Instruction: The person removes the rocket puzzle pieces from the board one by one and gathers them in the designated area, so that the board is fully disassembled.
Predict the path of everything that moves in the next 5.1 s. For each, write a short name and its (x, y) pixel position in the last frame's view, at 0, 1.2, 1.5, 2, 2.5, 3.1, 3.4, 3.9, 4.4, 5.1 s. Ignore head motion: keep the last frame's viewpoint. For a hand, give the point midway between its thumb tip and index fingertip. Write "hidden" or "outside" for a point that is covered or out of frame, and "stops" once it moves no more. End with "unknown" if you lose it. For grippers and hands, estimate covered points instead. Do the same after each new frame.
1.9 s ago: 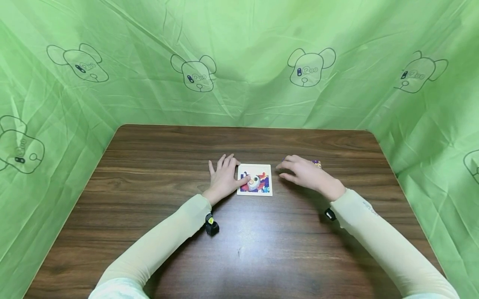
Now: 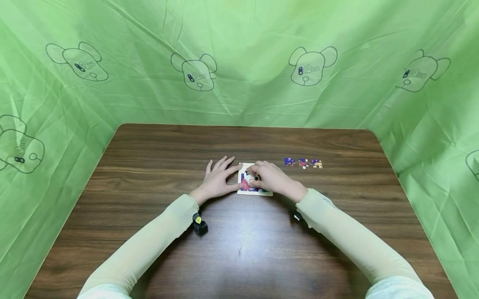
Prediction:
purple and white puzzle piece: (245, 177) (246, 176) (246, 176) (246, 176) (248, 175) (265, 175) (273, 176) (288, 176) stops
right hand: (248, 180) (246, 178) (246, 177) (246, 176) (248, 177) (265, 177) (275, 177) (291, 177) stops

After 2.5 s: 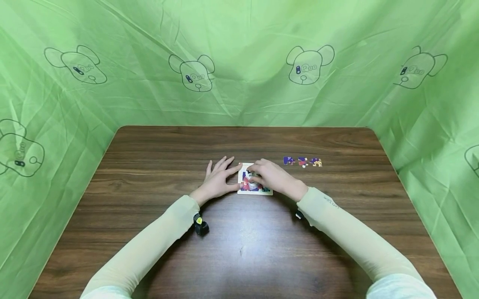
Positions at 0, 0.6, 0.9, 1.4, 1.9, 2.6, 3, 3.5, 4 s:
purple and white puzzle piece: (248, 174) (264, 174) (273, 175) (288, 175) stops
right hand: (248, 177) (265, 176) (275, 176) (291, 176) (291, 178) (291, 178) (291, 177) (286, 175) (273, 177)

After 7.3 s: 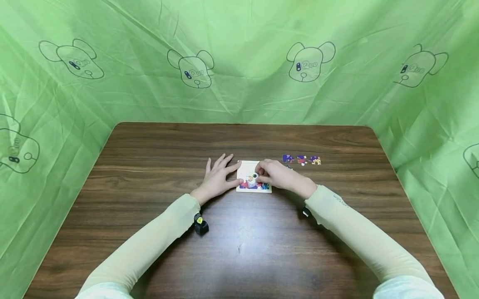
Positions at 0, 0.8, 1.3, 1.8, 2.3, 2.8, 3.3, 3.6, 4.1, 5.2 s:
white rocket window puzzle piece: (253, 176) (253, 178) (256, 180) (273, 177) (287, 174) (298, 174) (301, 173) (301, 173) (302, 173) hidden
right hand: (255, 177) (255, 181) (259, 182) (277, 179) (292, 177) (303, 175) (307, 174) (307, 174) (308, 174) (292, 173)

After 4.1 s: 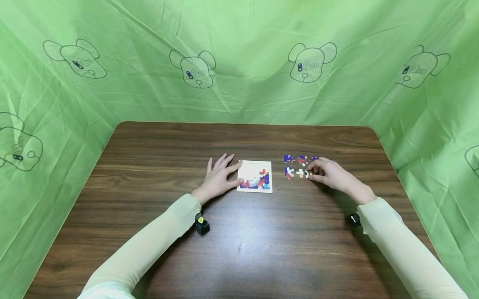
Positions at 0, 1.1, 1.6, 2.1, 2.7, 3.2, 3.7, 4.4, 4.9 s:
purple and red-orange puzzle piece: (265, 174) (265, 174) (265, 174) (265, 174) (265, 175) (264, 175) (264, 174) (273, 173) (290, 170)
right hand: (309, 174) (293, 173) (273, 176) (265, 179) (264, 179) (264, 179) (264, 175) (274, 173) (292, 173)

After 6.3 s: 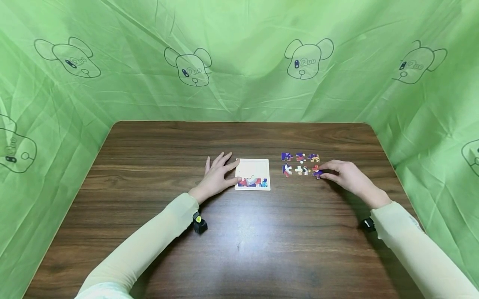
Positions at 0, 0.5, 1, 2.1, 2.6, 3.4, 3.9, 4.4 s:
right hand: (321, 173) (320, 173) (320, 172) (287, 170) (266, 176) (248, 182) (247, 184) (246, 186)

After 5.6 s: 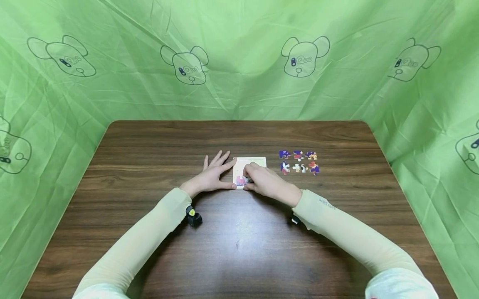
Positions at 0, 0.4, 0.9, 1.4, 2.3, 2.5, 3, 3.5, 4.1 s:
pink and purple corner puzzle piece: (241, 180) (241, 180) (241, 180) (242, 179) (269, 179) (275, 178) (286, 182) stops
right hand: (244, 183) (242, 183) (242, 183) (243, 181) (269, 180) (275, 180) (288, 184) stops

